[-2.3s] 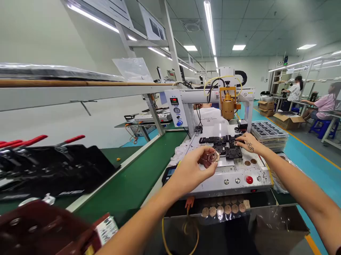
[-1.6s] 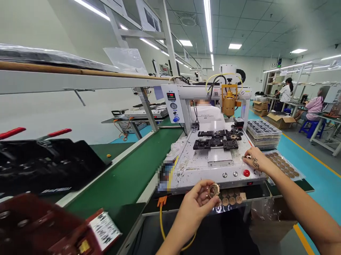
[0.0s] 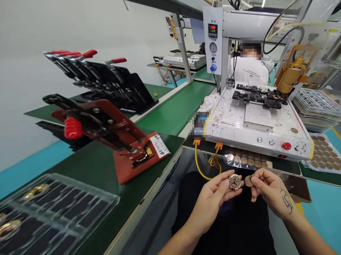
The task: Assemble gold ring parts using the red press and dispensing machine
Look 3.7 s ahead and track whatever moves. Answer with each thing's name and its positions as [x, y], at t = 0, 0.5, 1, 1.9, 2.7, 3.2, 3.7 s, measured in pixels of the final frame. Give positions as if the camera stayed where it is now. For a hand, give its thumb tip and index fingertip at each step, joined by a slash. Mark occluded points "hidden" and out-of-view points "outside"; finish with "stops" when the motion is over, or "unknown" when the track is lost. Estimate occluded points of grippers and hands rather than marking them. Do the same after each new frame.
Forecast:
gold watch case ring: [235, 182] [238, 187] [238, 187] [235, 182] [222, 181] [200, 154] [169, 151]
round brown disc: [249, 181] [240, 187] [238, 187] hidden [222, 181] [198, 155] [168, 152]
red-handled lever of the red press: [73, 128] [73, 128] [73, 128] [73, 128] [73, 128] [81, 136] [65, 129]
left hand: [231, 180]/[235, 172] [235, 185]/[239, 175] [236, 188]/[239, 176] [234, 188]/[233, 167] [223, 182]/[222, 185] [105, 133]/[85, 158] outside/[19, 116]
right hand: [251, 178]/[253, 183] [244, 183]/[248, 191] [243, 183]/[245, 192] [239, 185]/[236, 184] [225, 191]/[219, 174] [201, 164]/[196, 152] [166, 158]/[165, 150]

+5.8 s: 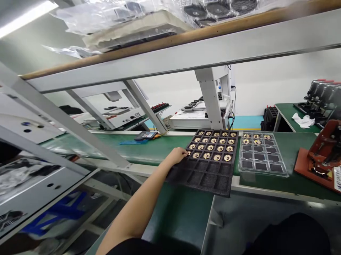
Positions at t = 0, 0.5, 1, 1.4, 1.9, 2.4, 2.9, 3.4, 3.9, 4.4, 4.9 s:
gold watch case ring: [257, 142] [257, 140] [303, 149] outside hidden hidden hidden hidden hidden hidden hidden
left hand: [192, 152]/[188, 154] [258, 140]/[256, 137] [301, 148]/[301, 149] unknown

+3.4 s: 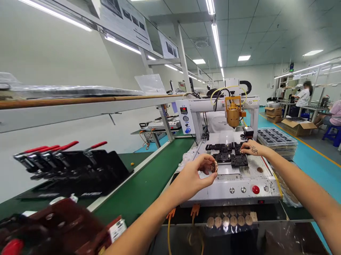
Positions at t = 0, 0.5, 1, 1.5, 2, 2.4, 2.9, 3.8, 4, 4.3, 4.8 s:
gold watch case ring: [213, 167] [203, 202] [207, 223] [206, 251] outside outside outside outside outside [205, 250] outside
round brown disc: hidden hidden hidden [226, 227] [225, 253] outside outside outside outside outside outside
left hand: [215, 174]/[215, 164] [204, 209]/[203, 196] [213, 234]/[208, 215] [201, 244]/[211, 233] outside/[209, 240] outside/[210, 242] outside/[211, 246] outside/[214, 250] outside/[210, 239] outside/[200, 240] outside
right hand: [239, 149]/[242, 149] [267, 182]/[271, 182] [256, 169]/[261, 171] [224, 225]/[226, 218] [225, 245]/[231, 254] [221, 249]/outside outside outside outside outside outside

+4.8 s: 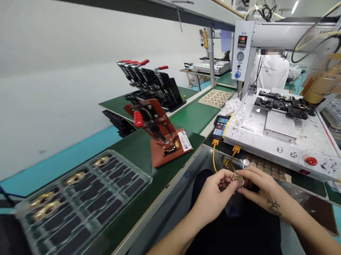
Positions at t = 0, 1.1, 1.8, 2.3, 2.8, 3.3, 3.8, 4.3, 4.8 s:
gold watch case ring: [169, 149] [169, 149] [157, 153] outside outside hidden hidden hidden hidden
gold watch case ring: [238, 181] [193, 144] [168, 149] stops
gold watch case ring: [47, 210] [47, 210] [47, 210] [47, 210] [47, 210] [47, 210] [78, 172] [239, 159] outside
round brown disc: [239, 181] [192, 144] hidden hidden hidden hidden hidden hidden hidden
left hand: [239, 181]/[239, 183] [121, 107]/[124, 115] [150, 155]/[151, 153] outside outside outside [80, 181]/[77, 185] [235, 164]/[241, 164] [306, 115]/[306, 112]
right hand: [241, 189]/[235, 175] [190, 149]/[189, 142] [170, 150]/[171, 146] unknown

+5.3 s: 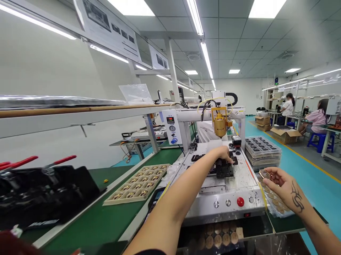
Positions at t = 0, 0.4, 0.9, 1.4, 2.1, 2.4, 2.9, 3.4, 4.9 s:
gold watch case ring: [220, 158] [213, 156] [202, 152] [182, 192] [231, 254] outside [232, 249] outside outside
gold watch case ring: [264, 174] [242, 159] [226, 160] [223, 160] [218, 160] [218, 160] [218, 160] [218, 160] hidden
round brown disc: hidden hidden hidden hidden [235, 236] [240, 240] [249, 247] [233, 251] outside
left hand: [233, 165]/[227, 161] [232, 161]/[229, 159] [208, 159]/[208, 152] [179, 203]/[183, 190] outside/[237, 251] outside/[236, 254] outside/[236, 247] outside/[219, 246] outside
right hand: [263, 178]/[264, 172] [240, 162]/[242, 158] [227, 161]/[229, 161] [231, 159]/[232, 160] [239, 232]/[236, 231] [239, 242]/[234, 238] [255, 254]/outside [231, 248]/[237, 249] outside

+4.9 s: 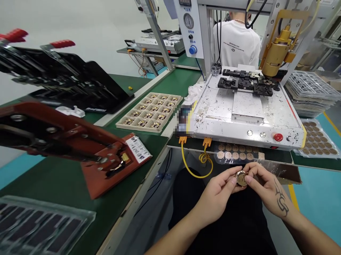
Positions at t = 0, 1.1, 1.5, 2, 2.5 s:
gold watch case ring: [241, 178] [236, 172] [215, 188] [167, 187] [103, 171]
round brown disc: [242, 179] [226, 181] [220, 181] [194, 164] [144, 152]
left hand: [240, 178]/[244, 167] [235, 180]/[232, 161] [219, 181]/[221, 182] outside unknown
right hand: [246, 175]/[249, 183] [238, 175]/[240, 177] [222, 188]/[215, 175] [199, 171]/[191, 160] [146, 160]/[144, 150]

